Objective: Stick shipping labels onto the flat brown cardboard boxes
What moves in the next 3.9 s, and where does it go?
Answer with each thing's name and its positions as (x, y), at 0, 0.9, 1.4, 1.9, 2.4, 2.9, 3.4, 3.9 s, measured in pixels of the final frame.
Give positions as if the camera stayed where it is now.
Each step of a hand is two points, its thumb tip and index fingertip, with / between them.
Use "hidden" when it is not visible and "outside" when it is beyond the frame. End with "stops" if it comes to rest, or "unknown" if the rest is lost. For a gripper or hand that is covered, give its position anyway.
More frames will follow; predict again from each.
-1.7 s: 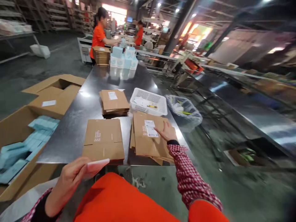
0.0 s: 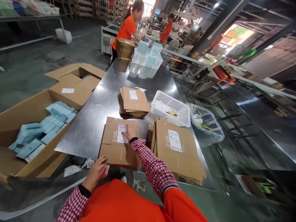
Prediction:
strip of shipping labels: (105, 171) (102, 169) (137, 167) (176, 164) (147, 185) (126, 179) (117, 164) (121, 167)
flat brown cardboard box: (120, 142) (119, 141) (151, 146) (185, 151) stops
white shipping label: (123, 133) (120, 132) (150, 136) (184, 141) stops
white shipping label: hidden hidden hidden hidden hidden hidden (113, 161) (123, 135)
left hand: (106, 165)/(109, 166) (101, 160)/(101, 162) unknown
right hand: (123, 132)/(126, 124) (136, 135)/(139, 128) unknown

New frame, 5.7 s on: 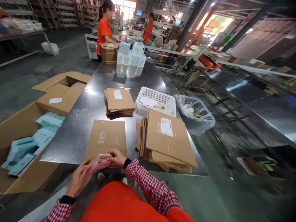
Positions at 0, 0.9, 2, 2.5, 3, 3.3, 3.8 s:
strip of shipping labels: (100, 162) (101, 166) (94, 166) (98, 167) (92, 162) (91, 161) (88, 157)
flat brown cardboard box: (106, 141) (106, 141) (106, 141) (167, 138) stops
white shipping label: (105, 158) (111, 135) (108, 134) (165, 130) (167, 128) stops
left hand: (90, 166)/(91, 164) (91, 164)/(94, 164) (89, 161)/(91, 162) (89, 173)/(95, 170) (88, 165)/(84, 150) (92, 160)/(90, 155) (84, 150)/(86, 151)
right hand: (102, 160)/(106, 159) (111, 130)/(112, 126) (122, 138)/(125, 131) (173, 130)/(177, 123) (97, 165)/(95, 167) (95, 160)/(95, 159) (92, 150)/(94, 149)

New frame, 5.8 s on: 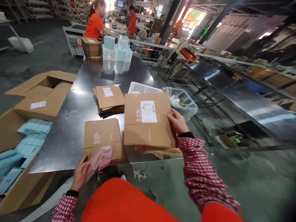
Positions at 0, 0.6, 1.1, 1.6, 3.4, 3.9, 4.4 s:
strip of shipping labels: (100, 159) (100, 161) (93, 165) (100, 165) (81, 179) (88, 175) (93, 161)
flat brown cardboard box: (149, 120) (171, 126) (171, 126) (171, 126) hidden hidden hidden
white shipping label: (148, 112) (171, 119) (171, 119) (171, 119) hidden hidden hidden
white shipping label: hidden hidden (96, 161) hidden (160, 119) stops
left hand: (89, 163)/(91, 163) (86, 169)/(86, 164) (87, 163)/(87, 162) (91, 166)/(92, 168) (59, 187)/(62, 176) (86, 177)/(85, 172) (83, 171)/(84, 170)
right hand: (165, 114)/(165, 109) (103, 157)/(102, 156) (99, 150)/(98, 152) unknown

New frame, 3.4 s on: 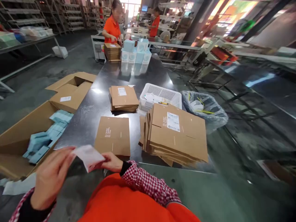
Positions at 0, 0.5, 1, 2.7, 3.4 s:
strip of shipping labels: (89, 157) (94, 158) (101, 150) (96, 159) (89, 160)
flat brown cardboard box: (113, 136) (113, 136) (113, 136) (170, 129) (169, 130)
white shipping label: hidden hidden (111, 128) (168, 121) (164, 122)
left hand: (73, 155)/(76, 149) (93, 159)/(92, 155) (91, 156)/(93, 156) (89, 162)/(94, 158) (83, 161)/(79, 148)
right hand: (93, 168)/(91, 165) (97, 158)/(100, 154) (119, 124)/(118, 125) (183, 120)/(186, 116) (91, 169)/(88, 167)

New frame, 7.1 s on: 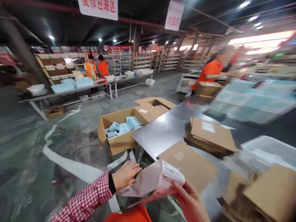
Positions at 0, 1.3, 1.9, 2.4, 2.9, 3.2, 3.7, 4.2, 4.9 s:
strip of shipping labels: (155, 180) (178, 172) (163, 172) (162, 169) (164, 164) (153, 156) (157, 170) (161, 160) (167, 143)
flat brown cardboard box: (189, 165) (189, 165) (189, 165) (181, 160) (210, 158) (182, 154) (175, 156) (201, 139) outside
white shipping label: (172, 175) (187, 168) (182, 163) (183, 163) (208, 157) (182, 152) (178, 154) (207, 136) outside
left hand: (136, 171)/(139, 164) (171, 165)/(167, 170) (163, 166)/(160, 169) (160, 159)/(159, 163) (163, 155)/(164, 159) (155, 149)/(154, 151) (158, 166)/(156, 170) unknown
right hand: (170, 179)/(166, 173) (201, 163)/(199, 164) (184, 157)/(193, 155) (200, 177)/(206, 178) (255, 173)/(264, 170) (201, 167)/(208, 164) (177, 175)/(178, 164) (239, 167)/(226, 149) (175, 153)/(166, 145)

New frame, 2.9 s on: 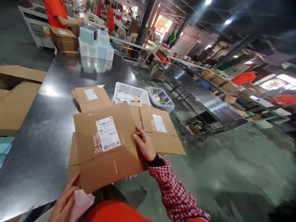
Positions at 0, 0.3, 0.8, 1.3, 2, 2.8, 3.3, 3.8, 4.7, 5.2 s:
strip of shipping labels: (81, 204) (62, 204) (81, 215) outside outside (69, 189) (68, 183) (83, 187) (87, 187) (72, 201)
flat brown cardboard box: (110, 147) (91, 151) (88, 153) (94, 130) (157, 130) stops
flat brown cardboard box: hidden hidden hidden (87, 153) (87, 153) (87, 153) (87, 153) (87, 153) (87, 153) (85, 159)
white shipping label: (108, 134) (91, 141) (90, 143) (96, 119) (151, 122) stops
white shipping label: hidden hidden hidden hidden hidden hidden (68, 180) (92, 143) (100, 142) (84, 147)
left hand: (72, 196)/(78, 190) (57, 194)/(62, 186) (79, 208)/(80, 213) unknown
right hand: (133, 136)/(133, 126) (109, 148)/(110, 138) (100, 173)/(95, 160) (128, 147)/(114, 136) outside/(56, 210) (75, 180)/(75, 181) (72, 174)/(74, 175) (94, 137)/(96, 133) (99, 142)/(107, 135) unknown

